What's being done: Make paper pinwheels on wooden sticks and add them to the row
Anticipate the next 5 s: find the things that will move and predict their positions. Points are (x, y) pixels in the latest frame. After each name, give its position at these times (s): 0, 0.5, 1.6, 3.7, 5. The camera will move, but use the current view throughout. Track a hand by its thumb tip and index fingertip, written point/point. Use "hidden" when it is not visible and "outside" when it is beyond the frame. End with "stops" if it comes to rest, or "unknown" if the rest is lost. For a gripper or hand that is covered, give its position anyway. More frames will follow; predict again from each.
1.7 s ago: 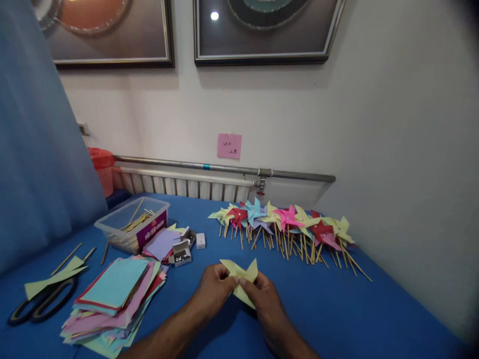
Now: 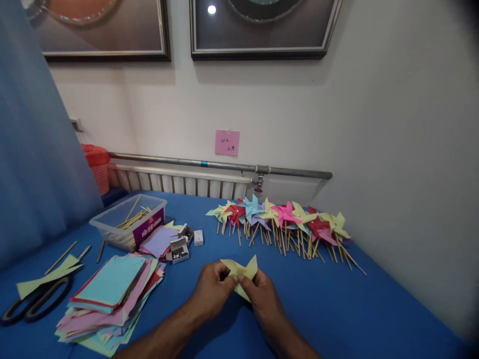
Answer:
left hand: (241, 275)/(238, 279) (245, 276)/(237, 283) (239, 278)/(239, 276) (159, 199)/(154, 197) unknown

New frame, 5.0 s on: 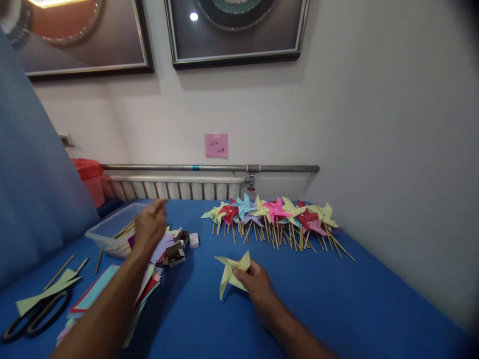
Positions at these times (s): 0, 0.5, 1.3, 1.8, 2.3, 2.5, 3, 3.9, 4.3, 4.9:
thin wooden stick: hidden (211, 255) (216, 261) (219, 264) (220, 263) (221, 266) hidden hidden hidden hidden

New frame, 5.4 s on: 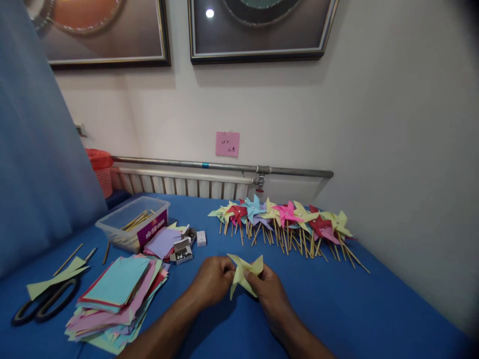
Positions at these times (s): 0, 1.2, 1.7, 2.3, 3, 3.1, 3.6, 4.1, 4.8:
pale yellow paper pinwheel head: (245, 272) (244, 272) (244, 272) (245, 272) (245, 271) (246, 271) (248, 270) (249, 270) (244, 256)
thin wooden stick: hidden hidden hidden hidden hidden hidden (223, 276) (227, 275) (225, 264)
left hand: (231, 273)/(234, 280) (231, 272)/(234, 280) (231, 272)/(235, 280) (232, 273)/(236, 280) (233, 273)/(237, 279) (232, 273)/(236, 279) (216, 260)/(214, 268) (217, 278)/(218, 281) (216, 270)/(215, 273)
right hand: (242, 268)/(244, 265) (242, 268)/(241, 264) (242, 267)/(241, 264) (243, 267)/(242, 264) (242, 267)/(242, 262) (243, 267)/(242, 262) (246, 265)/(245, 260) (246, 265)/(245, 259) (252, 255)/(251, 261)

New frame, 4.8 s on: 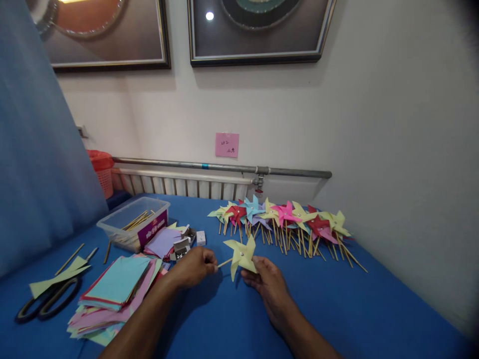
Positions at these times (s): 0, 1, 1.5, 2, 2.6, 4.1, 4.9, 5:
pale yellow paper pinwheel head: (242, 255) (245, 250) (245, 248) (243, 241) stops
thin wooden stick: (224, 263) (228, 265) (229, 264) (228, 259) (229, 260) (243, 266) stops
left hand: (215, 269)/(215, 272) (222, 274)/(222, 274) (223, 273)/(223, 273) (226, 268)/(223, 268) (224, 269)/(223, 268) (241, 284)/(241, 288) (239, 279)/(236, 282) (236, 271)/(232, 272)
right hand: (251, 254)/(249, 260) (249, 258)/(248, 261) (247, 258)/(246, 264) (245, 260)/(248, 264) (247, 258)/(248, 264) (240, 266)/(242, 272) stops

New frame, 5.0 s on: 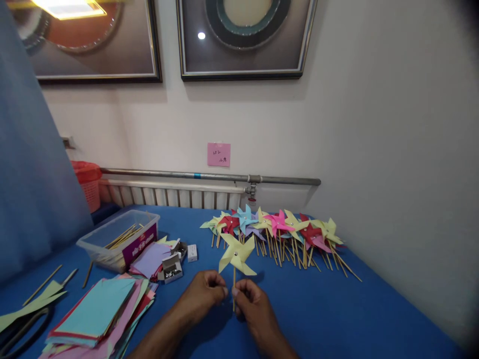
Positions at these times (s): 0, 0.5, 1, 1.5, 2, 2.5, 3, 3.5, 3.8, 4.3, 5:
pale yellow paper pinwheel head: (237, 254) (230, 257) (226, 257) (231, 255) (227, 256) (230, 253) (226, 255) (226, 255) (227, 255) stops
left hand: (227, 289)/(224, 290) (218, 267)/(214, 273) (207, 252)/(205, 258) (225, 276)/(219, 285) (211, 264)/(210, 273) (210, 262)/(210, 270) (227, 277)/(221, 287) (218, 269)/(215, 276) (213, 263)/(211, 270) (219, 265)/(215, 271) (218, 268)/(216, 269)

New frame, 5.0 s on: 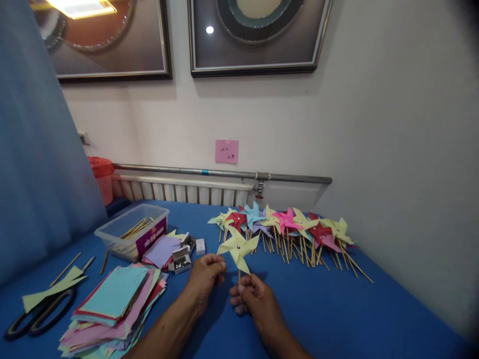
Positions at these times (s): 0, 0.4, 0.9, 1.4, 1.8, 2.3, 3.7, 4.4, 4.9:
left hand: (227, 262)/(225, 263) (243, 272)/(236, 276) (234, 266)/(229, 275) (223, 257)/(221, 265) (217, 251)/(215, 254) (223, 256)/(221, 263) (219, 252)/(217, 259) (238, 270)/(234, 280) (235, 270)/(231, 280)

